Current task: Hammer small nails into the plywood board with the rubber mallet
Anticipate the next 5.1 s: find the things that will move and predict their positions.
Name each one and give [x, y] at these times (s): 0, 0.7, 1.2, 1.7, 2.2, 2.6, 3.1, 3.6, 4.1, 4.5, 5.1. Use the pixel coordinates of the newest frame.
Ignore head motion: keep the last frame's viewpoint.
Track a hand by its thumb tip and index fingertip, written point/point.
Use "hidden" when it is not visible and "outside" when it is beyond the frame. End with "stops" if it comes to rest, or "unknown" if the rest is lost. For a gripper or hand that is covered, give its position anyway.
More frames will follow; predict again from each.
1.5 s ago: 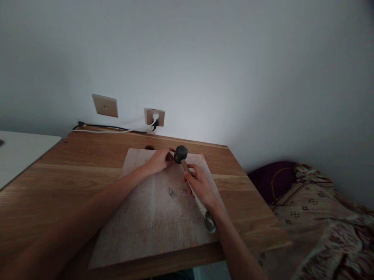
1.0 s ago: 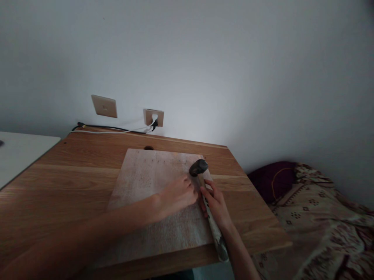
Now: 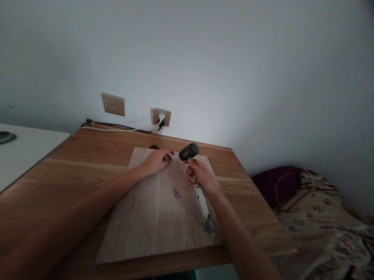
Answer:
black rubber mallet with white handle: [198, 186] [188, 186] [189, 186] [195, 190] [197, 190] [194, 189] [189, 189] [183, 184] [183, 186] [183, 186] [206, 195]
left hand: [169, 161]/[174, 157] [166, 162]/[173, 153] [172, 188]/[179, 192] [171, 187]/[175, 188] [171, 175]/[175, 177] [162, 160]/[164, 161] [161, 161]/[164, 161] [162, 161]/[167, 153] [161, 161]/[168, 152] [161, 161]/[168, 152] [179, 185]/[182, 191]
right hand: [187, 160]/[186, 164] [173, 163]/[177, 169] [176, 162]/[180, 168] [182, 165]/[185, 170] [183, 165]/[185, 169] [180, 164]/[182, 168] [176, 164]/[178, 168] [169, 161]/[172, 166] [168, 162]/[172, 167] [169, 163]/[173, 167] [195, 166]/[193, 169]

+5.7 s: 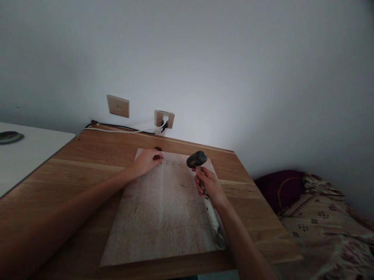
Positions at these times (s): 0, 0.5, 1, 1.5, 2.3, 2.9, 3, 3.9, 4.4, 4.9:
black rubber mallet with white handle: [206, 197] [203, 195] [197, 195] [192, 195] [180, 190] [211, 203] [212, 203] [186, 198] [179, 193] [171, 189]
left hand: [161, 159]/[163, 160] [159, 159]/[161, 162] [160, 160]/[163, 164] [162, 162]/[165, 164] [158, 161]/[165, 153] [182, 180]/[183, 181] [188, 189]/[187, 195] [154, 160]/[154, 160] [154, 161]/[155, 162] [152, 161]/[157, 152]
right hand: [194, 169]/[193, 172] [189, 168]/[189, 171] [184, 169]/[185, 173] [178, 168]/[180, 172] [164, 164]/[168, 170] [198, 170]/[195, 173] [201, 171]/[197, 174] [172, 167]/[172, 171] [165, 163]/[166, 167] [155, 162]/[160, 169]

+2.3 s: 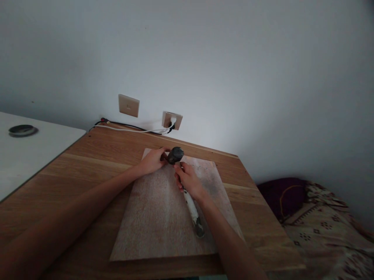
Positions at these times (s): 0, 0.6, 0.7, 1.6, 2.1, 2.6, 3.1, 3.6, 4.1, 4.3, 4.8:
black rubber mallet with white handle: [185, 191] [216, 205] [218, 206] [192, 199] [185, 193] [177, 188] [197, 197] [199, 202] stops
plywood board: [176, 201] [176, 201] [176, 201] [176, 201] [176, 201] [176, 201] [176, 201] [177, 202] [218, 202] [235, 202] [230, 202]
left hand: [164, 161]/[172, 153] [188, 181]/[190, 182] [193, 190]/[193, 196] [161, 159]/[161, 160] [161, 161]/[162, 161] [159, 160]/[164, 151] [163, 162]/[165, 154] [143, 167]/[153, 148] [179, 175]/[182, 154] [205, 190]/[209, 179] [208, 216]/[212, 206]
right hand: [171, 164]/[175, 170] [206, 171]/[201, 175] [208, 172]/[203, 175] [181, 168]/[179, 171] [174, 163]/[174, 167] [163, 161]/[168, 168] [207, 178]/[204, 180] [220, 210]/[216, 202] [256, 224]/[255, 212] [284, 232]/[283, 220] [286, 250]/[271, 232]

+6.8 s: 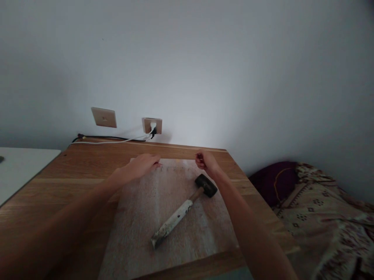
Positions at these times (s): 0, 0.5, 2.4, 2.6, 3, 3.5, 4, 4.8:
plywood board: [168, 210] [168, 210] [168, 210] [168, 210] [168, 210] [168, 210] [171, 207] [87, 210]
bunch of small nails: hidden hidden [164, 167] [162, 164] [176, 176] [170, 192] stops
right hand: [192, 155]/[192, 161] [183, 161]/[186, 167] [153, 151]/[158, 163] [162, 142]/[161, 154] [192, 144]/[187, 149] [235, 182]/[226, 178] [225, 224]/[224, 209] [153, 242]/[151, 219]

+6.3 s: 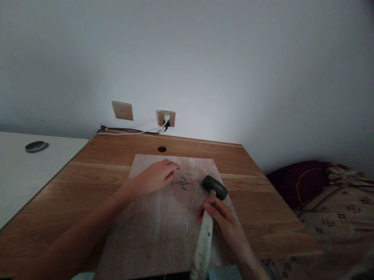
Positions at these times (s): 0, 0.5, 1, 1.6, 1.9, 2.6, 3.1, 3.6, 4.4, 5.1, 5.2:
black rubber mallet with white handle: [207, 222] [234, 216] [233, 216] [235, 219] [234, 212] [223, 201] [225, 205] [226, 213] [226, 211] [213, 198] [212, 199]
left hand: [171, 173]/[179, 172] [189, 171]/[192, 173] [203, 169]/[204, 168] [201, 168]/[204, 168] [202, 169]/[204, 167] [200, 169]/[207, 161] [195, 168]/[200, 164] [188, 168]/[190, 170] [193, 167]/[194, 171] [193, 168]/[198, 162] [192, 168]/[196, 162]
right hand: [204, 201]/[203, 208] [221, 195]/[223, 187] [220, 193]/[219, 188] [221, 191]/[222, 195] [221, 184]/[220, 184] [213, 180]/[213, 172] [215, 182]/[215, 175] [216, 187]/[216, 180] [216, 188]/[215, 181] [205, 177]/[202, 170] [203, 177]/[201, 170]

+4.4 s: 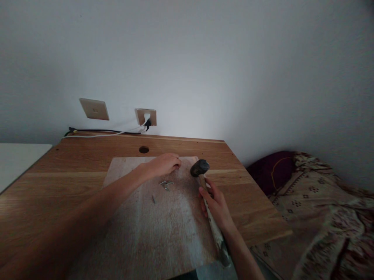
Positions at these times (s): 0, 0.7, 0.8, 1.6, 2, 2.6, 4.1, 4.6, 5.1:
black rubber mallet with white handle: [209, 209] [196, 198] [195, 198] [195, 200] [196, 202] [198, 201] [188, 200] stops
left hand: [176, 167]/[178, 171] [177, 168]/[181, 161] [176, 168]/[181, 162] [175, 168]/[184, 160] [173, 166]/[178, 163] [174, 170]/[178, 170] [168, 169]/[175, 161] [159, 185]/[162, 188] [158, 169]/[163, 168]
right hand: [199, 187]/[199, 180] [187, 177]/[185, 170] [186, 178]/[184, 170] [186, 180]/[186, 173] [189, 180]/[187, 173] [191, 179]/[190, 172] [177, 180]/[177, 171] [180, 180]/[180, 171] [180, 180]/[180, 172]

